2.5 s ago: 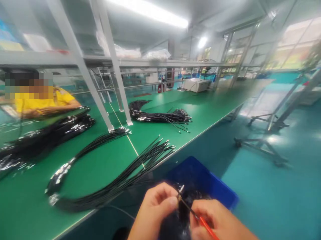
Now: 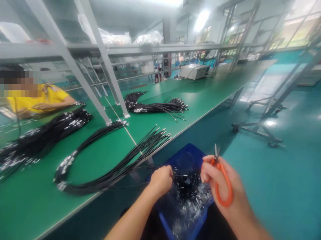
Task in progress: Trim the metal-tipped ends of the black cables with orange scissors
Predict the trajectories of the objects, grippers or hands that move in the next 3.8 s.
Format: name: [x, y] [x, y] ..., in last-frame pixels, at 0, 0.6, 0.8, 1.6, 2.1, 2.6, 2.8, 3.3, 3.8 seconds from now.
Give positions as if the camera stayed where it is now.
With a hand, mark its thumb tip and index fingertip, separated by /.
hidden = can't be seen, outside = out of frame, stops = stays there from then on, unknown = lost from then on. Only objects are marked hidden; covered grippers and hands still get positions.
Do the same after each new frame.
orange scissors: [219, 173] [201, 173] [202, 169] [199, 180] [191, 182] [192, 178] [192, 175] [192, 173] [191, 179]
black metal-tipped cable: [174, 175] [182, 173] [183, 170] [180, 175] [176, 175] [175, 172] [175, 171] [172, 170] [172, 173]
left hand: [171, 176]/[171, 175] [174, 173]/[179, 178] [176, 170]/[181, 174] [179, 177]/[181, 182] [177, 172]/[176, 177] [175, 169]/[171, 174] [167, 168]/[169, 164] [174, 175]/[174, 183] [173, 176]/[170, 183]
right hand: [202, 162]/[205, 159] [185, 162]/[191, 160] [187, 158]/[192, 157] [184, 169]/[189, 165] [175, 170]/[181, 169] [178, 171]/[180, 166] [179, 169]/[182, 165] [177, 163]/[179, 162] [173, 165]/[181, 167]

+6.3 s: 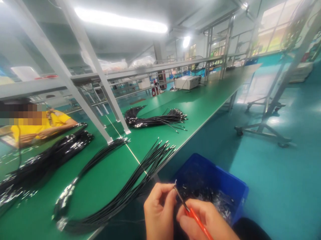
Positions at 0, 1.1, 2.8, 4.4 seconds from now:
orange scissors: [194, 215] [193, 194] [199, 213] hidden
left hand: [174, 189]/[177, 189] [182, 193]/[185, 200] [176, 193]/[176, 201] [178, 196]/[176, 200]
right hand: [175, 214]/[183, 223] [180, 187]/[185, 180] [197, 211]/[189, 222] unknown

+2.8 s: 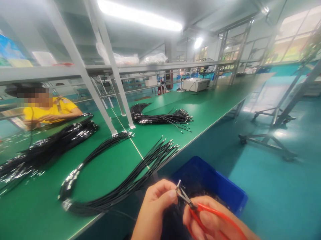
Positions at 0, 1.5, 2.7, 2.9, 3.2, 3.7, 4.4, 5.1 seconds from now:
orange scissors: [200, 211] hidden [202, 211] [198, 209] [197, 207] [221, 193] [236, 190] [229, 187]
black metal-tipped cable: [177, 189] [179, 191] [176, 186] [177, 187] [179, 189] [185, 192] [136, 182] hidden
left hand: [178, 190]/[177, 197] [180, 193]/[178, 197] [176, 188]/[175, 194] [178, 189]/[177, 195] [179, 191]/[178, 197] [179, 192]/[184, 196] [142, 187]/[146, 187] [166, 171]/[167, 167]

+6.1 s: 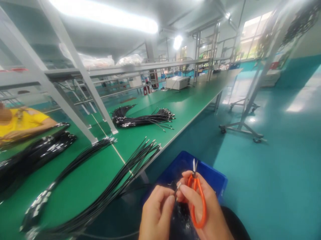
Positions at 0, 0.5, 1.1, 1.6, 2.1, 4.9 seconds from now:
orange scissors: [196, 190] [186, 193] [186, 191] [184, 189] [182, 187] [186, 198]
black metal-tipped cable: [176, 192] [172, 188] [170, 189] [166, 186] [162, 187] [163, 184]
left hand: [174, 193]/[178, 202] [172, 187]/[172, 190] [169, 185]/[165, 189] [155, 185]/[162, 186] [163, 190]/[163, 196] [161, 187]/[163, 189]
right hand: [179, 183]/[184, 175] [174, 184]/[176, 181] [172, 186]/[174, 182] [171, 183]/[172, 178] [166, 178]/[169, 172] [170, 193]/[175, 185]

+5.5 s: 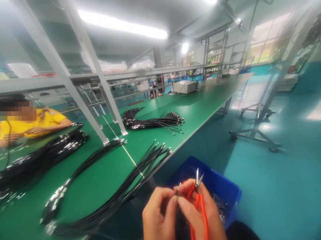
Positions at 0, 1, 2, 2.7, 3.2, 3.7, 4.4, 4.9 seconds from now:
orange scissors: [198, 202] [205, 201] [197, 216] [208, 215] [228, 194] [228, 189] [218, 198] [217, 198]
black metal-tipped cable: [178, 192] [183, 195] [176, 195] [179, 195] [205, 228] [130, 192] hidden hidden
black metal-tipped cable: hidden hidden hidden hidden hidden hidden [192, 188] [192, 197]
left hand: [177, 194]/[179, 199] [180, 199]/[186, 206] [177, 198]/[177, 206] [177, 199]/[177, 205] [197, 225]/[200, 227] [129, 194]/[129, 199] [189, 191]/[190, 198] [191, 203]/[187, 213]
right hand: [179, 193]/[182, 190] [185, 191]/[188, 187] [194, 229]/[185, 235] [210, 233]/[194, 227] [217, 184]/[212, 191] [213, 175]/[206, 175] [198, 184]/[201, 179] [196, 183]/[202, 179]

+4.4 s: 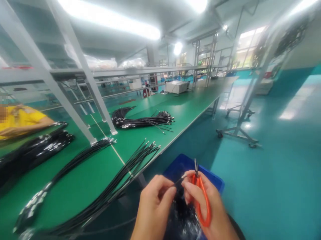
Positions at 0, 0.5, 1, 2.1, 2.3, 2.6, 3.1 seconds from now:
orange scissors: [200, 190] [198, 190] [188, 196] [187, 189] [185, 191] [183, 189] [186, 196]
black metal-tipped cable: [177, 183] [177, 191] [175, 190] [168, 186] [166, 186] stops
left hand: [174, 185]/[175, 192] [176, 197]/[172, 206] [174, 189]/[173, 192] [164, 189]/[167, 188] [166, 191]/[167, 195] [167, 191]/[164, 199] [166, 189]/[162, 198]
right hand: [183, 179]/[185, 174] [180, 178]/[187, 174] [174, 187]/[177, 183] [174, 184]/[175, 179] [172, 183]/[173, 179] [166, 178]/[171, 174] [168, 182]/[171, 178]

